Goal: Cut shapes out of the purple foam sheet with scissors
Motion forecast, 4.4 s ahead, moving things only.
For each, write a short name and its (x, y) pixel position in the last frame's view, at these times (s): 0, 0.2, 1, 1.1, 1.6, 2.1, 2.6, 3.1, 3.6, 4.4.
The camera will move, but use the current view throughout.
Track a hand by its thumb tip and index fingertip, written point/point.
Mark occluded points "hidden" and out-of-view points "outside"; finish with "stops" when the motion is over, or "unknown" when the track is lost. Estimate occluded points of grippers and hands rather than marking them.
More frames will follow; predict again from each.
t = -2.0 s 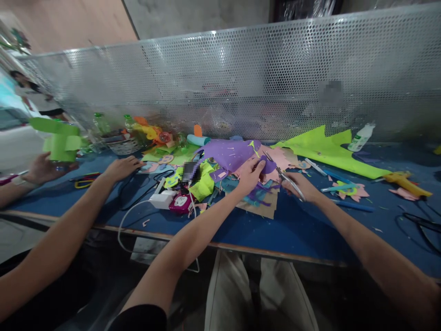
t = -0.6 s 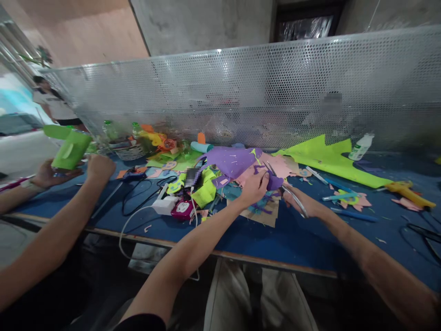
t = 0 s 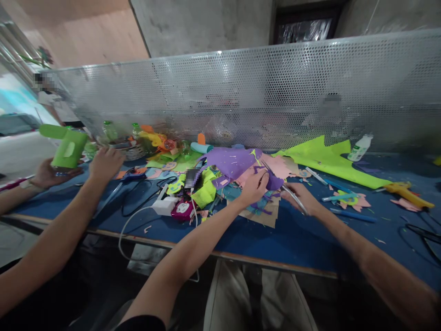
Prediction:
silver metal scissors: (283, 187) (283, 187) (283, 187) (283, 188) (283, 186) (304, 166) (296, 168) (309, 166) (287, 175) (289, 172)
small purple foam piece: (274, 183) (273, 183) (274, 185) (274, 186) (273, 186) (274, 187) (277, 193) (274, 194) (276, 197) (270, 193)
left hand: (268, 175)/(266, 184) (268, 174)/(267, 183) (271, 176)/(263, 186) (271, 176)/(263, 187) (269, 176)/(262, 186) (271, 177)/(268, 187) (276, 186)/(274, 191) (272, 185)/(268, 192) (276, 189)/(271, 194) (272, 178)/(274, 181)

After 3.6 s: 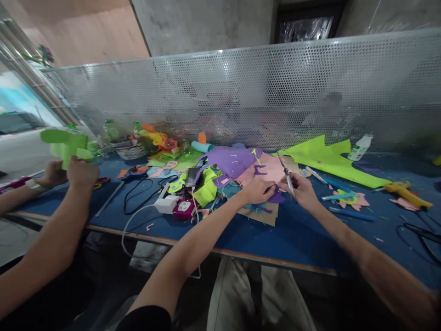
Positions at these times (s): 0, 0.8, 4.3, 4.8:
small purple foam piece: (276, 196) (270, 192) (276, 182) (278, 188)
left hand: (276, 188)/(271, 193) (272, 177)/(275, 180) (274, 183)/(272, 186) (280, 190)/(271, 193)

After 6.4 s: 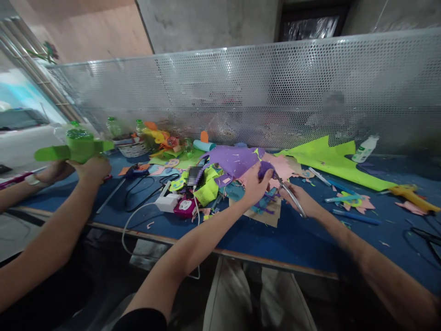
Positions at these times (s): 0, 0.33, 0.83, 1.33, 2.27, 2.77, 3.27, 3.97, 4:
silver metal scissors: (285, 187) (284, 185) (283, 185) (282, 185) (284, 184) (272, 179) (351, 157) (283, 183) (282, 184)
right hand: (279, 193)/(283, 195) (282, 190)/(282, 197) (281, 191)/(282, 196) (281, 191)/(283, 198) (281, 195)/(284, 175) (277, 193)/(273, 167) (349, 159)/(342, 162) (287, 192)/(286, 192) (287, 194)/(285, 193)

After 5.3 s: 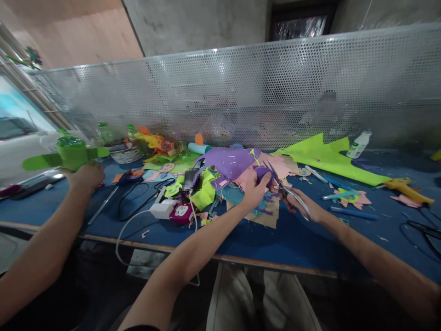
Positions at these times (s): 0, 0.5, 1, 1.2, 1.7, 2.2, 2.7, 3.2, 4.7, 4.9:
silver metal scissors: (283, 188) (283, 187) (295, 175) (292, 166) (288, 177) (280, 174) (282, 175) (281, 174) (290, 178) (291, 176)
small purple foam piece: (263, 174) (263, 174) (267, 175) (269, 175) (264, 178) (270, 183) hidden hidden hidden hidden
left hand: (272, 173)/(272, 181) (272, 172)/(271, 180) (279, 179)/(273, 183) (278, 183)/(266, 185) (269, 182)/(259, 181) (277, 194)/(261, 193) (273, 185)/(277, 172) (271, 183)/(275, 167) (276, 190)/(270, 169) (274, 187)/(267, 166)
right hand: (287, 197)/(279, 195) (282, 196)/(285, 200) (287, 186)/(287, 186) (287, 185)/(289, 180) (292, 184)/(288, 179) (276, 180)/(272, 180) (275, 179)/(273, 177) (276, 179)/(275, 180) (292, 188)/(297, 179) (293, 182)/(294, 177)

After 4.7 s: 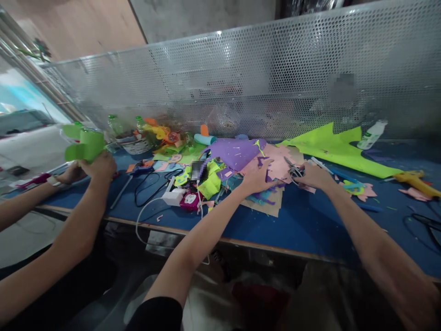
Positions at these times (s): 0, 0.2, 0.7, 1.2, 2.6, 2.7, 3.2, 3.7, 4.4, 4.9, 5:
silver metal scissors: (294, 169) (295, 168) (296, 157) (296, 159) (291, 162) (292, 162) (292, 161) (288, 164) (283, 175) stops
left hand: (279, 181)/(273, 160) (277, 178)/(271, 157) (278, 177)/(270, 157) (276, 177)/(266, 153) (276, 174)/(273, 159) (274, 170)/(271, 157) (275, 168)/(269, 174) (273, 165)/(274, 164) (272, 162)/(267, 170) stops
right hand: (295, 179)/(301, 170) (296, 173)/(298, 168) (298, 164)/(301, 159) (291, 164)/(286, 165) (283, 168)/(281, 169) (284, 168)/(283, 169) (283, 167)/(281, 167) (280, 175)/(283, 173) (280, 182)/(281, 185) stops

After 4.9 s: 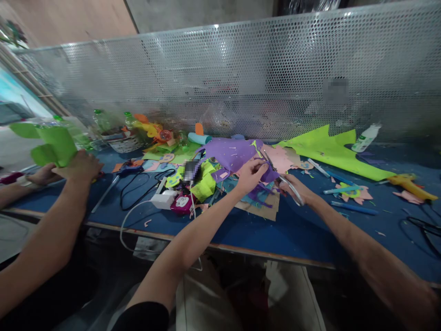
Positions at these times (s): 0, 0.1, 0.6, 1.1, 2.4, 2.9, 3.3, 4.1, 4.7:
silver metal scissors: (281, 177) (281, 178) (299, 159) (298, 161) (280, 174) (278, 173) (279, 171) (277, 176) (280, 176)
small purple foam piece: (270, 172) (270, 173) (270, 164) (271, 167) (255, 162) (253, 157) (255, 156) (256, 158) (259, 161)
left hand: (269, 165)/(266, 172) (269, 164)/(266, 171) (268, 161)/(265, 165) (272, 166)/(269, 166) (265, 160)/(263, 167) (264, 159)/(261, 162) (264, 159)/(263, 168) (265, 161)/(264, 170) (268, 166)/(265, 172)
right hand: (276, 187)/(279, 188) (276, 186)/(279, 188) (292, 165)/(284, 166) (281, 170)/(285, 164) (286, 183)/(279, 188) (279, 182)/(279, 186) (281, 181)/(278, 183) (281, 183)/(280, 188) (278, 185)/(281, 188)

